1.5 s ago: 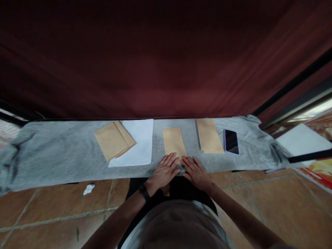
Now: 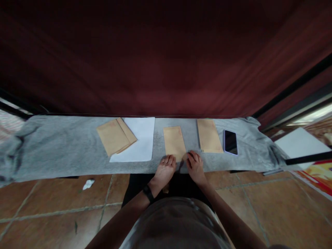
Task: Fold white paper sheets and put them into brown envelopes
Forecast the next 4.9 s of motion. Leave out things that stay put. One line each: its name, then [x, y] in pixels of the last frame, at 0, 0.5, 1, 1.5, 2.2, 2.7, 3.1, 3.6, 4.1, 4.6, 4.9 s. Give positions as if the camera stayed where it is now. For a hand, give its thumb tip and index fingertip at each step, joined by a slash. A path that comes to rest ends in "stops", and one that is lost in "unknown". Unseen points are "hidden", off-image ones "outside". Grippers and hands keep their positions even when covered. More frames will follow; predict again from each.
brown envelope: [175, 143] [169, 134] [171, 142] [171, 143] [170, 142] [170, 144] [170, 143] [171, 142] [170, 140] [174, 133] [168, 134]
left hand: [175, 166]/[177, 159] [175, 150]/[175, 150] [170, 156]/[175, 161] [181, 173]/[177, 160] [178, 179]/[173, 160] [174, 179]/[170, 161] [173, 176]/[170, 160] [172, 174]/[168, 159] [171, 172]/[168, 159] [171, 155]/[167, 147] [173, 152]/[177, 152]
right hand: [189, 161]/[187, 153] [185, 153]/[181, 146] [178, 170]/[174, 160] [179, 170]/[174, 160] [176, 171]/[173, 161] [179, 169]/[178, 159] [177, 169]/[174, 160] [182, 164]/[181, 156] [177, 156]/[178, 156] [182, 152]/[178, 151] [181, 159]/[175, 150]

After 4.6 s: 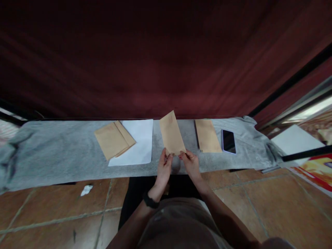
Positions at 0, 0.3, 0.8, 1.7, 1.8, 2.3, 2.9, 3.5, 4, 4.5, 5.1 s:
brown envelope: [172, 134] [167, 136] [172, 144] [172, 145] [172, 145] [172, 146] [172, 144] [173, 145] [173, 145] [173, 145] [175, 134]
left hand: [170, 156]/[166, 148] [173, 153]/[176, 153] [172, 156]/[172, 156] [167, 160]/[164, 154] [170, 159]/[170, 155] [180, 139]/[180, 132] [176, 173]/[177, 159] [173, 179]/[175, 164] [167, 168]/[172, 164] [168, 167]/[173, 165] [181, 157]/[179, 154]
right hand: [181, 152]/[177, 152] [180, 160]/[174, 152] [187, 155]/[185, 156] [177, 168]/[174, 160] [177, 169]/[174, 160] [177, 169]/[174, 159] [179, 171]/[177, 160] [178, 174]/[176, 163] [181, 167]/[178, 161] [180, 165]/[177, 159] [187, 150]/[184, 152]

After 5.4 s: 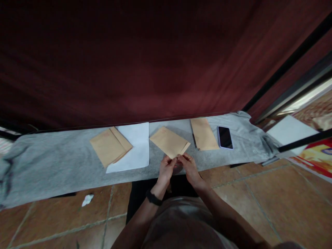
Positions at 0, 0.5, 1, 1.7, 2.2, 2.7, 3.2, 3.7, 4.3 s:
left hand: [179, 157]/[178, 158] [172, 160]/[167, 159] [165, 163]/[164, 159] [177, 142]/[176, 135] [177, 172]/[177, 159] [171, 177]/[172, 161] [176, 179]/[175, 163] [177, 184]/[172, 165] [177, 182]/[171, 165]
right hand: [178, 156]/[178, 157] [187, 154]/[186, 153] [180, 172]/[175, 162] [180, 171]/[175, 162] [179, 171]/[175, 162] [184, 169]/[180, 159] [179, 173]/[175, 162] [183, 172]/[179, 162] [182, 171]/[181, 160]

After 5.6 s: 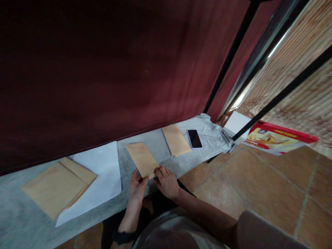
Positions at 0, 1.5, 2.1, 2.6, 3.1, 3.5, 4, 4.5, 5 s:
brown envelope: [143, 159] [176, 141] [170, 141] [148, 158] stops
left hand: [150, 174]/[142, 167] [159, 177]/[158, 175] [161, 177]/[161, 175] [152, 175]/[151, 179] [145, 178]/[144, 179] [160, 161]/[156, 153] [157, 150]/[154, 144] [163, 183]/[159, 169] [160, 192]/[156, 179]
right hand: [156, 180]/[155, 171] [179, 150]/[183, 155] [174, 155]/[178, 159] [158, 174]/[158, 180] [163, 180]/[158, 172] [163, 180]/[158, 171] [163, 179]/[157, 172] [164, 180]/[159, 172] [165, 177]/[161, 170]

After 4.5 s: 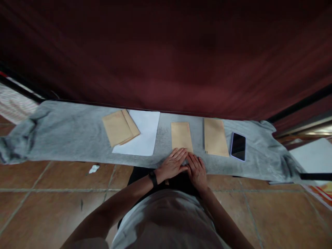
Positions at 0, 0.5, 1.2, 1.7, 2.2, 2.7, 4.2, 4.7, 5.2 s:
left hand: [187, 168]/[188, 154] [181, 174]/[182, 161] [177, 161]/[182, 159] [185, 156]/[184, 153] [182, 160]/[177, 158] [172, 158]/[170, 150] [178, 175]/[178, 161] [172, 170]/[175, 160] [173, 157]/[168, 147]
right hand: [188, 166]/[186, 156] [191, 164]/[189, 156] [188, 159]/[184, 153] [190, 152]/[189, 150] [191, 155]/[193, 158] [186, 164]/[183, 157] [189, 169]/[186, 159] [183, 169]/[181, 159] [179, 164]/[180, 155]

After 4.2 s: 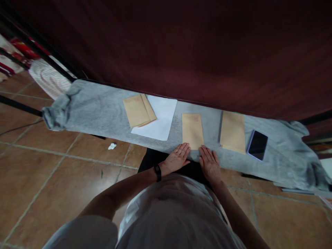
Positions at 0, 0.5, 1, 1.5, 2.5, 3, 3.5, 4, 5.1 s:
brown envelope: [192, 131] [192, 131] [194, 129] [236, 121] [235, 131] stops
brown envelope: [136, 111] [136, 111] [136, 111] [136, 111] [136, 111] [134, 108] [125, 109] [190, 126] [190, 127]
left hand: [189, 162]/[191, 149] [185, 156]/[188, 148] [186, 144]/[183, 135] [203, 144]/[201, 142] [158, 127]/[158, 121] [139, 121]/[137, 119] [127, 115]/[121, 117] [185, 136]/[181, 137] [186, 153]/[190, 145]
right hand: [201, 158]/[199, 148] [195, 157]/[194, 148] [192, 152]/[194, 144] [234, 140]/[230, 146] [231, 146]/[225, 150] [217, 150]/[215, 150] [216, 150]/[215, 150] [211, 147]/[207, 145] [191, 138]/[187, 132]

